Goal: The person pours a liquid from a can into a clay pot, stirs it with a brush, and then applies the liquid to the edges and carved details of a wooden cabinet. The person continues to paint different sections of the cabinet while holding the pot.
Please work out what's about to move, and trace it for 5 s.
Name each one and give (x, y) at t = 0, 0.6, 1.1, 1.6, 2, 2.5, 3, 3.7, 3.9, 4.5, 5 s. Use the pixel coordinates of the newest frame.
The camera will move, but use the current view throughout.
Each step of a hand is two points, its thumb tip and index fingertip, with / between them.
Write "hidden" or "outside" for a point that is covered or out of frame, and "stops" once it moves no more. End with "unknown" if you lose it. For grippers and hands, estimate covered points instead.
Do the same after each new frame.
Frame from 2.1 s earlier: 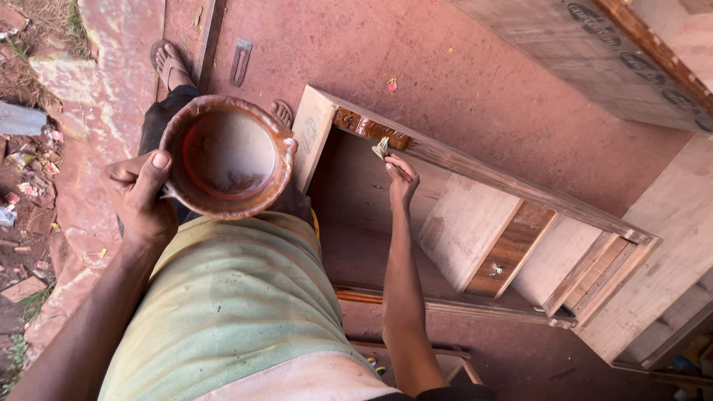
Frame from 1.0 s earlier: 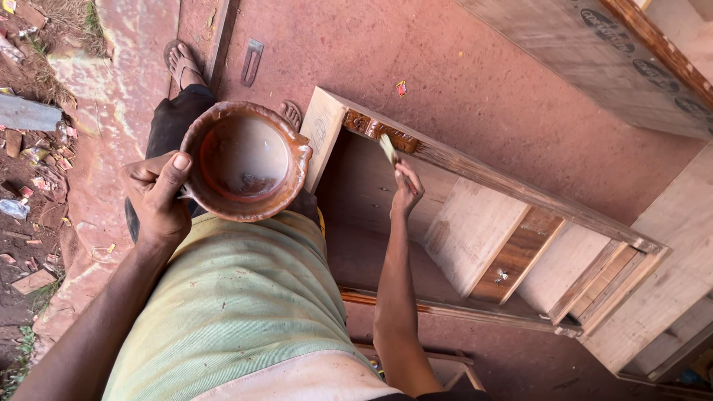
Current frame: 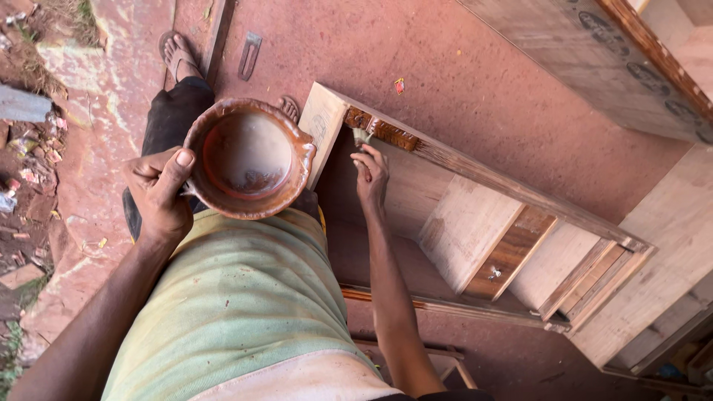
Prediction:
brown pot with spout: (247, 159) (240, 159) (245, 152) (249, 140) (286, 93) outside outside (615, 63) (642, 108) outside outside
paintbrush: (363, 143) (357, 123) (358, 115) (385, 127) (383, 135) (460, 126) outside (697, 160) (709, 186) (709, 225) (665, 266)
left hand: (185, 152)/(183, 186) (176, 154)/(177, 188) (180, 151)/(179, 187) (185, 133)/(180, 170) (220, 75)/(212, 114) outside outside (649, 14)/(624, 6) (671, 70)/(652, 68) outside outside
right hand: (360, 160)/(357, 153) (359, 134)/(359, 127) (364, 133)/(362, 126) (374, 140)/(375, 131) (374, 148)/(376, 141) (461, 145)/(462, 140) outside (702, 181)/(693, 179) (711, 216)/(702, 214) (707, 249)/(700, 246) (663, 279)/(658, 275)

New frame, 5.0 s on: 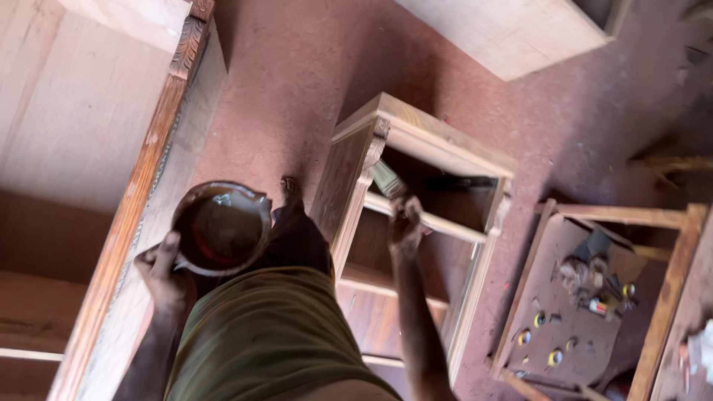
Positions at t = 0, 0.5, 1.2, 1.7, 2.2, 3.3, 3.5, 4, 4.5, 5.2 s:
brown pot with spout: (221, 228) (235, 191) (250, 195) (260, 199) (262, 195) (273, 187) (275, 189) (273, 190) (276, 191) (279, 184)
paintbrush: (394, 189) (389, 124) (399, 123) (395, 123) (391, 134) (380, 153) (382, 150) (399, 149) (390, 168) (384, 161)
left hand: (172, 238)/(172, 264) (188, 203)/(194, 232) (209, 202)/(214, 235) (218, 213)/(230, 239) (219, 209)/(232, 230) (232, 199)/(242, 226) (234, 201)/(243, 222) (231, 203)/(242, 227) (235, 203)/(243, 229) (239, 193)/(249, 217)
right hand: (412, 206)/(408, 198) (393, 138)/(391, 132) (402, 130)/(401, 124) (401, 119)/(399, 118) (396, 140)/(395, 135) (382, 165)/(382, 158) (386, 161)/(384, 156) (404, 150)/(406, 146) (401, 162)/(403, 160) (389, 164)/(389, 159)

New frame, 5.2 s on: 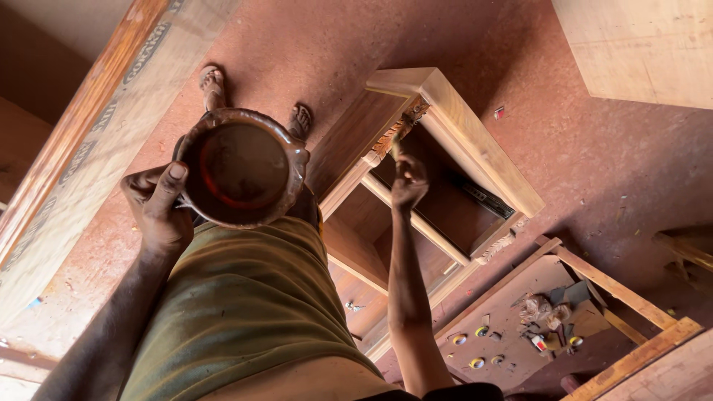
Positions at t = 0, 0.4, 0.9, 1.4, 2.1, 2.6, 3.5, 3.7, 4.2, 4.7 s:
paintbrush: (399, 155) (406, 162) (382, 158) (389, 158) (366, 183) (370, 179) (402, 168) (391, 182) (442, 138) (401, 166)
left hand: (180, 168)/(187, 197) (182, 169)/(186, 197) (178, 163)/(183, 196) (181, 167)/(190, 195) (185, 167)/(189, 198) (185, 170)/(184, 203) (186, 169)/(190, 201) (190, 171)/(189, 205) (188, 174)/(182, 204) (194, 163)/(177, 198)
right hand: (404, 160)/(405, 156) (404, 160)/(404, 156) (386, 160)/(385, 152) (396, 167)/(393, 162) (364, 202)/(361, 186) (362, 200)/(365, 182) (405, 177)/(402, 173) (402, 181)/(404, 180) (443, 152)/(448, 150) (410, 171)/(411, 167)

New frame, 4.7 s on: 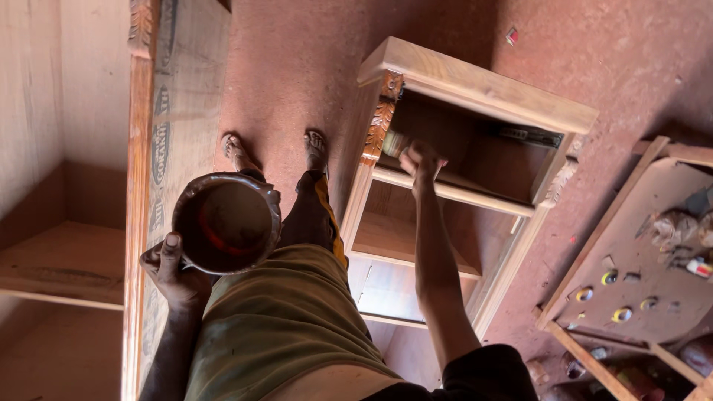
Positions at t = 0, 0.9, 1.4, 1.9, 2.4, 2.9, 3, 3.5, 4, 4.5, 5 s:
brown pot with spout: (226, 223) (241, 207) (241, 200) (232, 194) (222, 168) (218, 168) (218, 168) (212, 173) (219, 170) (218, 174) (210, 186)
paintbrush: (402, 148) (401, 160) (381, 144) (403, 91) (393, 82) (396, 81) (395, 97) (393, 89) (384, 111) (355, 80) (356, 113)
left hand: (173, 237)/(178, 269) (187, 215)/(192, 246) (185, 210)/(197, 237) (176, 196)/(186, 226) (165, 184)/(183, 208) (160, 185)/(179, 212) (159, 185)/(179, 212) (155, 189)/(176, 216) (165, 187)/(184, 213) (166, 192)/(185, 217) (158, 206)/(180, 228)
right hand: (414, 149)/(414, 145) (405, 148)/(405, 146) (392, 148)/(389, 144) (417, 87)/(415, 82) (406, 95)/(401, 85) (403, 89)/(401, 84) (398, 94)/(396, 91) (402, 80)/(400, 79) (394, 98)/(390, 91) (367, 100)/(366, 101) (354, 111)/(354, 116)

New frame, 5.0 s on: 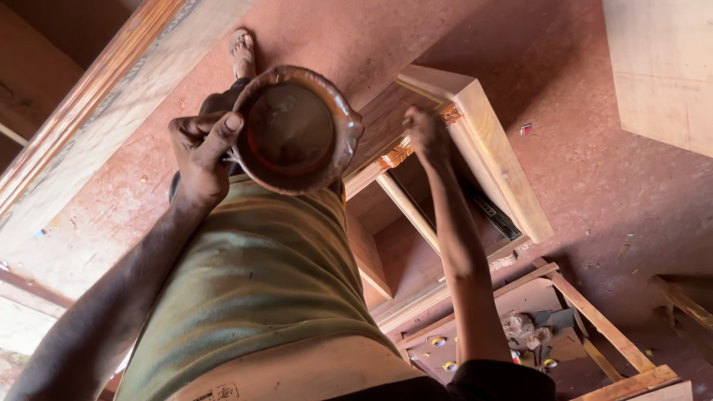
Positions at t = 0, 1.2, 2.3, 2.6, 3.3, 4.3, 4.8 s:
brown pot with spout: (294, 129) outside outside outside outside (649, 360) (649, 356)
paintbrush: (408, 120) (450, 148) outside outside outside (536, 292) (532, 259)
left hand: (234, 117)/(235, 149) outside outside outside outside (679, 371)/(688, 356) (681, 367)/(695, 354)
right hand: (407, 117)/(404, 122) (455, 156)/(457, 154) outside outside outside (533, 292)/(532, 294) (548, 247)/(546, 254)

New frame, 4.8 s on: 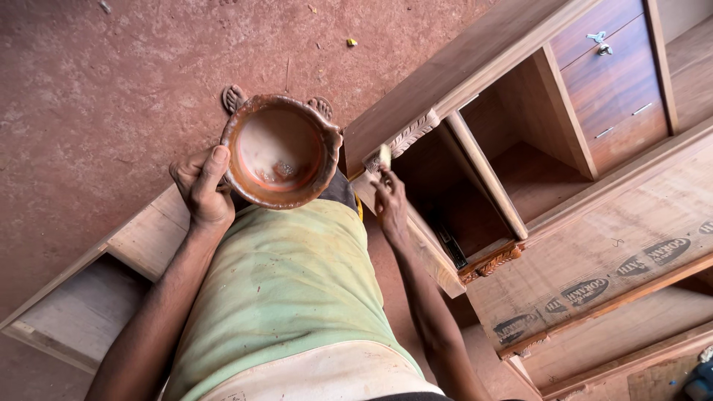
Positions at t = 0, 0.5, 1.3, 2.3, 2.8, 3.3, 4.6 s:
brown pot with spout: (280, 151) (288, 154) (290, 161) (286, 164) (294, 170) (290, 168) (288, 167)
paintbrush: (385, 165) (399, 163) (390, 166) (376, 172) (378, 177) (384, 183) (422, 139)
left hand: (217, 147)/(217, 183) (227, 150)/(223, 185) (232, 158)/(229, 191) (230, 163)/(230, 195) (237, 167)/(236, 197) (233, 167)/(234, 197) (235, 166)/(240, 196)
right hand: (376, 189)/(374, 177) (398, 180)/(392, 177) (393, 187)/(387, 182) (382, 193)/(378, 188) (384, 193)/(380, 189) (392, 197)/(388, 193) (430, 146)/(428, 140)

